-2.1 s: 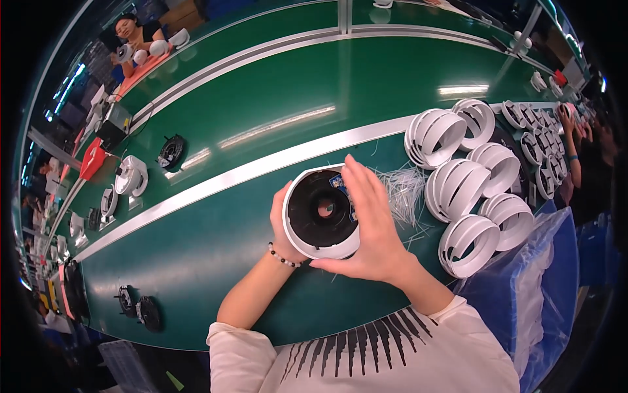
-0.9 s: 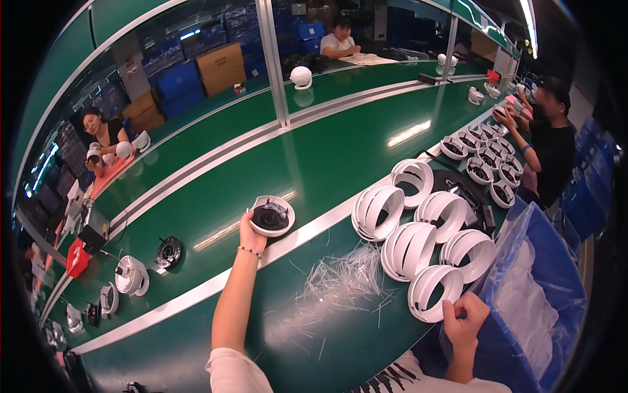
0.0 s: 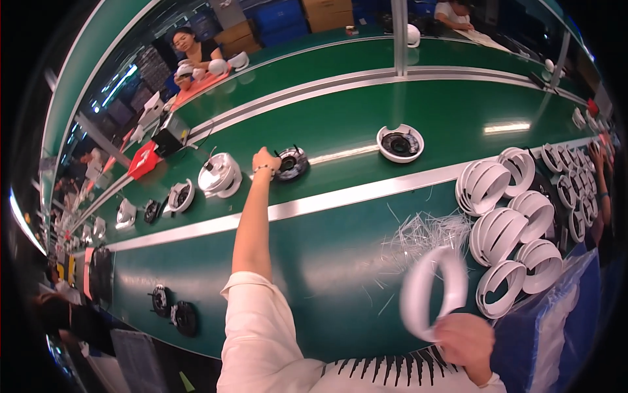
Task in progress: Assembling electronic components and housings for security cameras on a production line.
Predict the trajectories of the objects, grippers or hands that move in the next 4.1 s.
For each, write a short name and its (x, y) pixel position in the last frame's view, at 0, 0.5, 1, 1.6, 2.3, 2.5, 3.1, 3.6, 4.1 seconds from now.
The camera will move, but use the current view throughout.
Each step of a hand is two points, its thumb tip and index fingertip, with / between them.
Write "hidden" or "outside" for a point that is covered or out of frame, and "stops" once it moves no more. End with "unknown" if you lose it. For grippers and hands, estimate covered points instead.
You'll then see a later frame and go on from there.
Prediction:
white plastic ring housing: (434, 293) (332, 327) (340, 314) (346, 295) (383, 241) (379, 237) (399, 237) (361, 245) (356, 245)
black round module with circuit board: (289, 164) (306, 163) (303, 167) (293, 205) (300, 233) (351, 241) (341, 234) (336, 246) (347, 241)
left hand: (279, 158)/(263, 148) (301, 159)/(282, 149) (304, 156)/(298, 148) (312, 194)/(301, 182) (335, 222)/(330, 196) (345, 249)/(357, 211) (310, 225)/(334, 192) (334, 228)/(354, 225) (305, 223)/(357, 222)
right hand: (440, 336)/(442, 333) (377, 348)/(370, 343) (358, 347)/(356, 345) (351, 318)/(365, 256) (370, 269)/(428, 202) (364, 267)/(416, 197) (396, 256)/(426, 211) (359, 281)/(402, 200) (346, 283)/(388, 207)

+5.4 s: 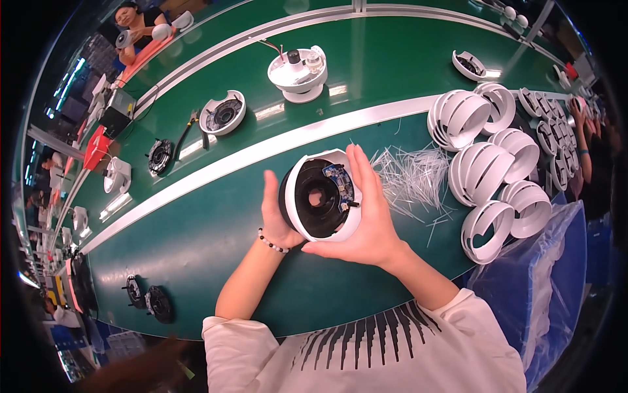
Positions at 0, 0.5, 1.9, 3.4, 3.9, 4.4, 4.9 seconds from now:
white plastic ring housing: (324, 196) (320, 194) (406, 67) (447, 55) stops
black round module with circuit board: (318, 196) (320, 195) (406, 68) (447, 57) stops
white plastic ring housing: (223, 113) (223, 113) (223, 113) (318, 171) (264, 204) (246, 202) (307, 181)
black round module with circuit board: (225, 113) (225, 113) (225, 113) (319, 167) (273, 199) (260, 194) (261, 182)
left hand: (269, 173)/(324, 157) (268, 171)/(326, 162) (385, 59)/(381, 61) (255, 149)/(302, 135) (225, 169)/(265, 152) (205, 185)/(252, 132) (203, 195)/(213, 134)
right hand: (313, 246)/(363, 147) (310, 240)/(347, 153) (350, 249)/(353, 232) (323, 215)/(347, 107) (294, 253)/(279, 121) (284, 246)/(265, 136) (346, 182)/(327, 158)

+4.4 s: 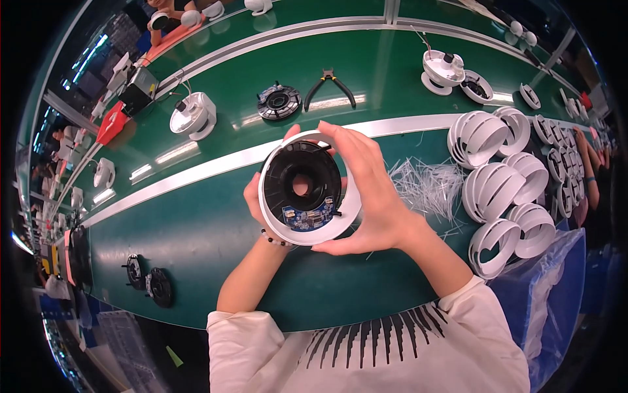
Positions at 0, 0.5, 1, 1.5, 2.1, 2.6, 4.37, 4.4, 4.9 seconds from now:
white plastic ring housing: (309, 189) (365, 178) (381, 156) (356, 181) (339, 188) (335, 189) (220, 126) (225, 124) (253, 101)
black round module with circuit board: (302, 186) (300, 174) (331, 159) (338, 186) (337, 187) (334, 191) (220, 126) (225, 124) (253, 103)
black round module with circuit board: (279, 101) (279, 101) (279, 101) (279, 101) (279, 101) (279, 101) (279, 101) (279, 101) (421, 78)
black and yellow cutting pliers: (329, 84) (329, 84) (329, 84) (329, 84) (329, 84) (329, 84) hidden hidden (443, 76)
left hand: (253, 169)/(302, 126) (252, 178)/(262, 121) (300, 162)/(312, 140) (272, 165)/(342, 157) (292, 170)/(330, 160) (263, 171)/(335, 148) (200, 129)/(203, 128) (202, 128)/(202, 131) (416, 95)/(380, 77)
right hand: (322, 237)/(335, 131) (388, 184)/(366, 161) (396, 188)/(400, 136) (349, 236)/(385, 147) (330, 236)/(370, 150) (331, 238)/(366, 147) (422, 75)/(423, 67) (433, 74)/(431, 66) (428, 83)/(452, 78)

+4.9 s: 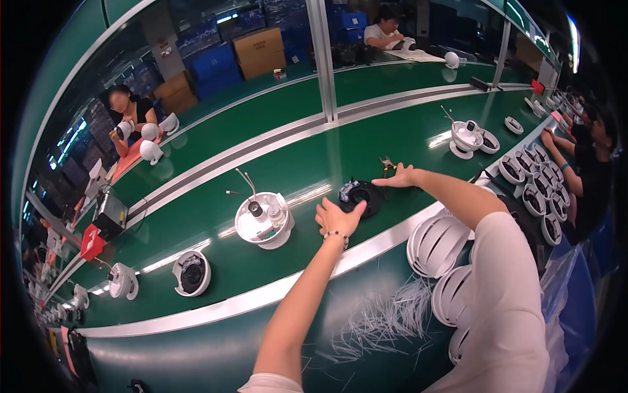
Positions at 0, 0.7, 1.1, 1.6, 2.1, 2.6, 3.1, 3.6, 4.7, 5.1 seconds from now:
black round module with circuit board: (360, 197) (335, 283) (193, 384) (181, 374) stops
black and yellow cutting pliers: (390, 168) (375, 176) (435, 15) outside (375, 357) (392, 309) (384, 320) (379, 346) (353, 360) (358, 364)
white camera base with wires: (263, 219) (263, 219) (263, 219) (263, 219) (263, 219) (263, 219) (344, 184) (313, 302) (340, 172) (374, 165)
left hand: (363, 207)/(323, 197) (325, 293)/(316, 277) outside/(187, 388) outside/(265, 381) (330, 361)/(349, 378) (347, 246)/(360, 285) (348, 199)/(342, 183) (274, 318)/(283, 258) (339, 173)/(335, 172) (198, 236)/(218, 241)
right hand: (376, 183)/(401, 161) (381, 187)/(395, 175) (430, 20)/(445, 46) (344, 354)/(342, 368) (397, 323)/(373, 305) (380, 320)/(375, 291) (363, 341)/(361, 301) (382, 347)/(342, 332) (401, 360)/(345, 344) (406, 356)/(347, 343)

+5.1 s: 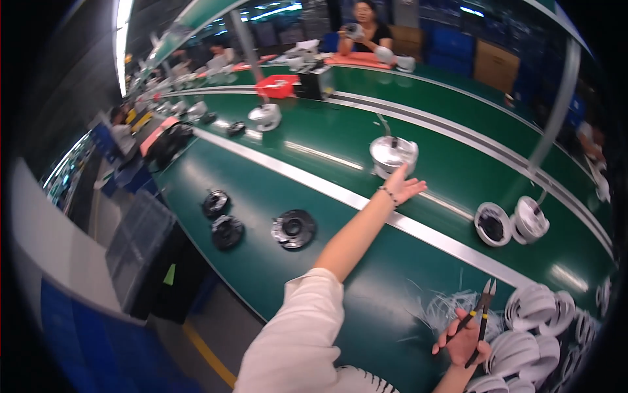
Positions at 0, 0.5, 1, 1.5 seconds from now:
black and yellow cutting pliers: (479, 316) (465, 311) (458, 312) (451, 315)
white camera base with wires: (394, 156) (424, 196) (462, 279) (466, 288)
left hand: (405, 161)/(407, 176) (418, 208)/(423, 190) (412, 285)/(430, 256) (414, 289)/(433, 265)
right hand: (481, 345)/(460, 308) (474, 336)/(445, 305) (471, 324)/(438, 311) (450, 330)/(437, 316)

